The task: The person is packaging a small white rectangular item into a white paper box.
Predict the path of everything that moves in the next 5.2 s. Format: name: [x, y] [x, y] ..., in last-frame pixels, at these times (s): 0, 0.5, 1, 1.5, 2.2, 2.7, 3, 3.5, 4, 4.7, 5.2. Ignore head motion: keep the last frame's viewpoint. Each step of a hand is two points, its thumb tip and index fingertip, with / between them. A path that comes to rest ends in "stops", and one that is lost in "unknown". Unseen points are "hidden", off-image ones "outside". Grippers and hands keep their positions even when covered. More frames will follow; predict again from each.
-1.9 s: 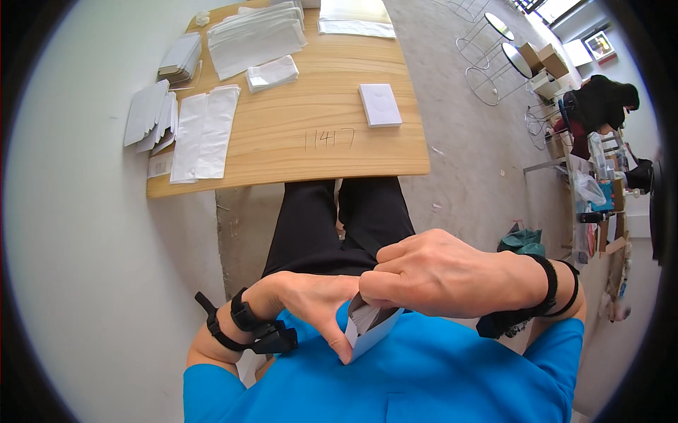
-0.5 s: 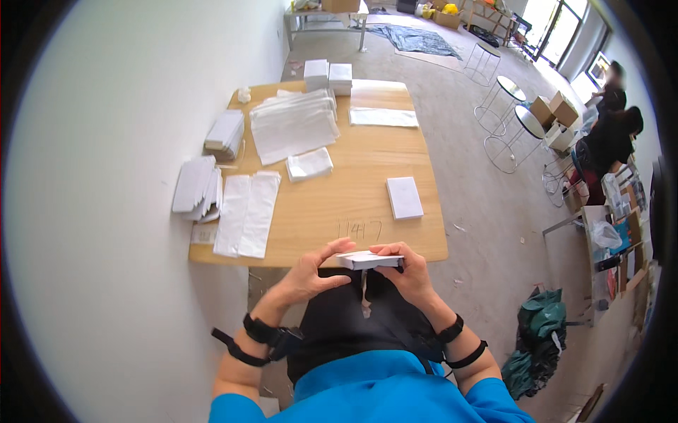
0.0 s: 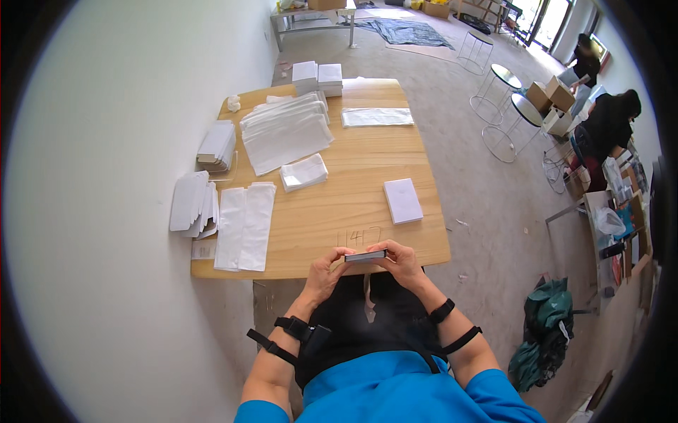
white paper box: [364, 257] [367, 263] [382, 326] [387, 346] [391, 345] [392, 345] [392, 347] [391, 343] [390, 339] [386, 325] [389, 269]
left hand: [351, 265]/[351, 253] [355, 272]/[355, 258] [364, 329]/[355, 304] [369, 341]/[370, 328] [376, 331]/[380, 323] [376, 327]/[380, 321] [375, 334]/[379, 327] [377, 335]/[381, 324] [375, 331]/[378, 320] [365, 316]/[368, 306] [365, 256]/[368, 246]
right hand: [374, 260]/[372, 249] [378, 267]/[377, 253] [396, 325]/[406, 296] [403, 337]/[407, 323] [407, 325]/[405, 319] [407, 323]/[405, 321] [407, 336]/[405, 327] [407, 330]/[403, 323] [401, 327]/[398, 311] [408, 327]/[397, 304] [409, 269]/[382, 263]

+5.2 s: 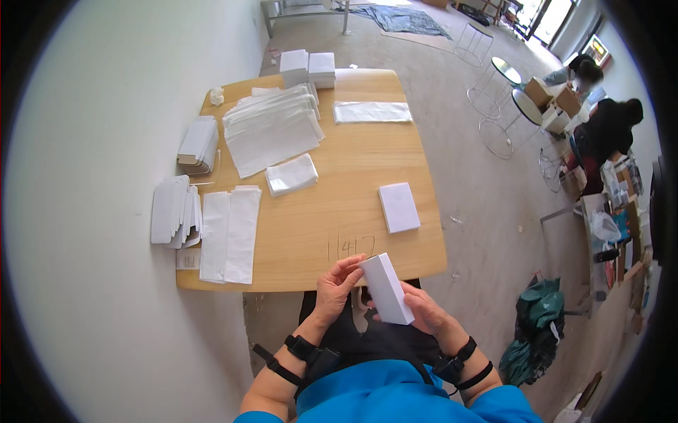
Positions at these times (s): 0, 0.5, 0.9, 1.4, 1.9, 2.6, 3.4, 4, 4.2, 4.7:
white paper box: [387, 289] [406, 212] [412, 216] stops
white paper box: [168, 209] [168, 209] [168, 209] [167, 207] [278, 257] [303, 257] stops
stack of folded white bags: [291, 174] [291, 174] [291, 174] [291, 174] [291, 174] [291, 174] [297, 177] [321, 215] [320, 208] [333, 232]
left hand: [361, 271]/[364, 259] [302, 279]/[307, 274] [231, 245]/[224, 240] [175, 236]/[165, 223] [290, 278]/[278, 234] [317, 242]/[304, 226] [289, 187]/[276, 189] [309, 223]/[311, 217] [314, 223]/[313, 213] [320, 240]/[324, 237]
right hand: [408, 291]/[379, 279] [400, 223]/[420, 203] [315, 230]/[314, 228] [318, 238]/[315, 235] [291, 271]/[283, 253] [329, 177]/[339, 174] [318, 183]/[323, 178] [338, 222]/[337, 209] [334, 219]/[331, 209] [348, 240]/[343, 240]

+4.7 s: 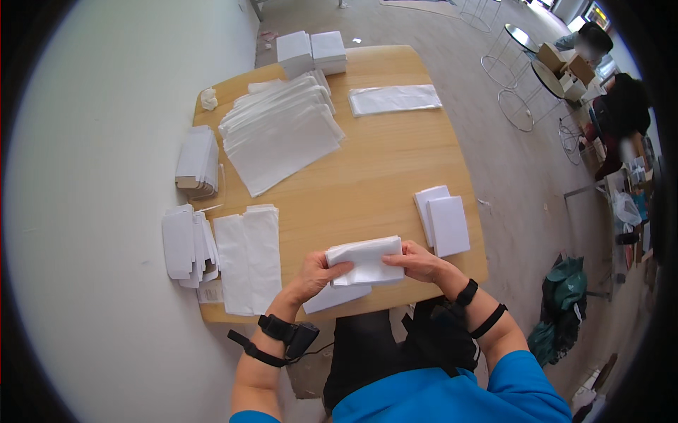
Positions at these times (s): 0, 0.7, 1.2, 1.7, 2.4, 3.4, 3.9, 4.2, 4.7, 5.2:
white paper box: [337, 295] [337, 295] [337, 295] [337, 295] [337, 295] [337, 295] [337, 295] [337, 295] [341, 281] [374, 292]
stack of folded white bags: [366, 261] [420, 322] [455, 341] [454, 342] [479, 417] [475, 417] [427, 354] [428, 346] [430, 317] [434, 301]
left hand: [350, 264]/[353, 257] [383, 323]/[366, 298] [451, 351]/[433, 327] [438, 363]/[422, 342] [439, 407]/outside [424, 418]/[438, 416] [399, 344]/[397, 340] [402, 336]/[399, 332] [340, 306]/[327, 257] [360, 308]/[370, 270]
right hand: [381, 261]/[373, 257] [429, 324]/[418, 312] [450, 340]/[444, 317] [450, 349]/[453, 329] [476, 408]/[488, 387] [469, 402]/[471, 400] [437, 349]/[422, 344] [439, 339]/[423, 334] [441, 314]/[428, 309] [442, 300]/[430, 293]

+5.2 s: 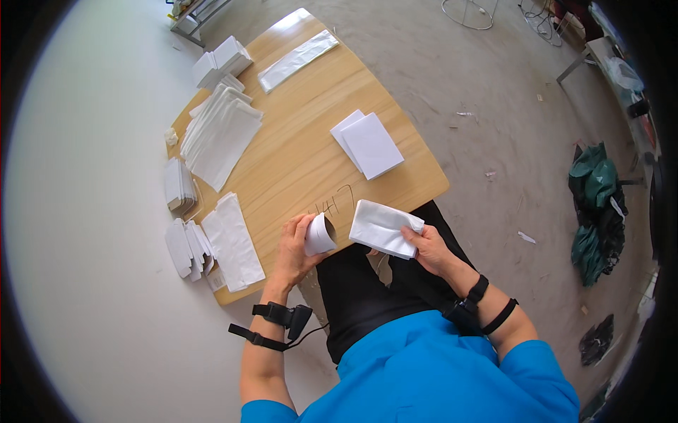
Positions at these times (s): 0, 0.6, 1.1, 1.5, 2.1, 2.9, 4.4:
white paper box: [316, 235] [326, 230] [321, 224] [313, 240] [318, 208] [329, 226] [329, 227]
stack of folded white bags: [385, 228] [368, 235] [362, 232] [400, 238] [401, 231] [374, 228] [372, 231]
left hand: [325, 255]/[314, 216] [329, 250]/[323, 209] [327, 240]/[317, 206] [332, 245]/[319, 227] [329, 235]/[295, 194] [327, 248]/[329, 207] [327, 250]/[331, 208]
right hand: [403, 226]/[392, 222] [381, 236]/[370, 232] [377, 231]/[365, 227] [415, 238]/[405, 236] [418, 229]/[406, 229] [385, 233]/[377, 227] [400, 236]/[386, 228]

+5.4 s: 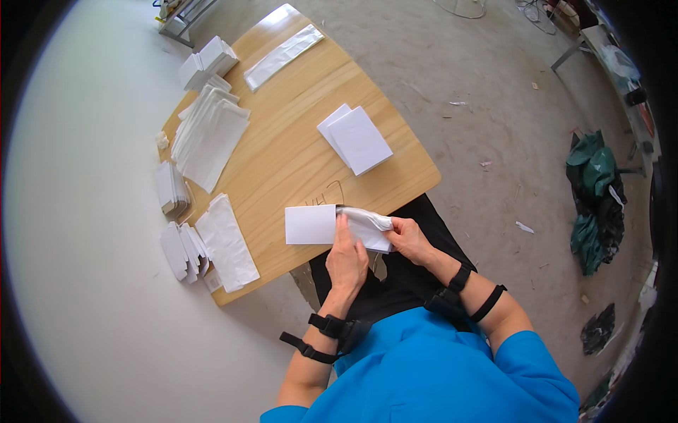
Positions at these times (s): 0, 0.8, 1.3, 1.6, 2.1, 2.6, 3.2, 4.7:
white paper box: [311, 224] [309, 222] [316, 225] [310, 226] [310, 226] [326, 229] [326, 228] [346, 295]
stack of folded white bags: [366, 227] [363, 227] [360, 228] [360, 229] [361, 229] [359, 228] [357, 228] [358, 298]
left hand: [357, 241]/[340, 216] [358, 243]/[340, 217] [316, 245]/[317, 202] [355, 250]/[349, 224] [359, 241]/[343, 217] [320, 245]/[322, 204] [322, 244]/[325, 205] [358, 290]/[331, 276]
right hand: [382, 229]/[376, 228] [382, 228]/[380, 225] [379, 227]/[374, 225] [377, 230]/[374, 228] [379, 229]/[376, 228] [370, 223]/[366, 221] [370, 224]/[369, 218] [382, 301]/[374, 294]

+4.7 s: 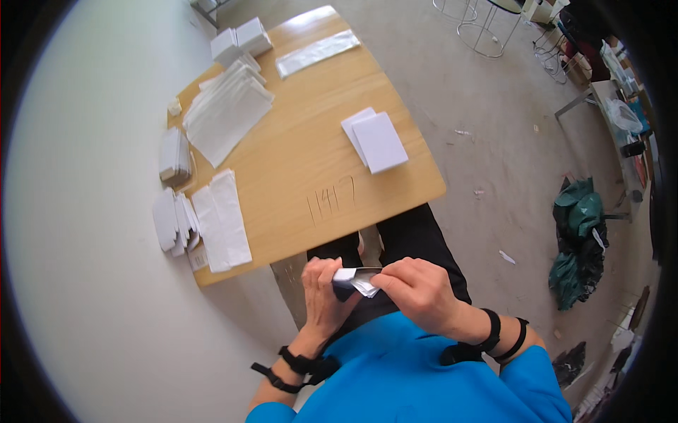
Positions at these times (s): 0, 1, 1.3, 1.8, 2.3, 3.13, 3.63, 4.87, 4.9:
white paper box: [349, 282] [345, 349] [354, 358] [373, 382] [374, 379] [368, 381] [368, 381] [314, 320] [314, 318]
stack of folded white bags: [366, 283] [377, 347] [380, 357] [350, 389] [351, 381] [355, 389] [356, 384] [334, 312] [332, 313]
left hand: [356, 283]/[336, 262] [345, 361]/[358, 309] [356, 376]/[379, 322] [356, 405]/[395, 354] [357, 403]/[399, 360] [361, 404]/[402, 354] [356, 405]/[389, 370] [313, 313]/[282, 281] [317, 317]/[287, 274]
right hand: [389, 289]/[383, 280] [378, 383]/[369, 385] [377, 388]/[373, 386] [360, 376]/[361, 373] [365, 375]/[366, 369] [372, 382]/[372, 380] [376, 376]/[376, 373] [350, 346]/[358, 286] [354, 339]/[359, 279]

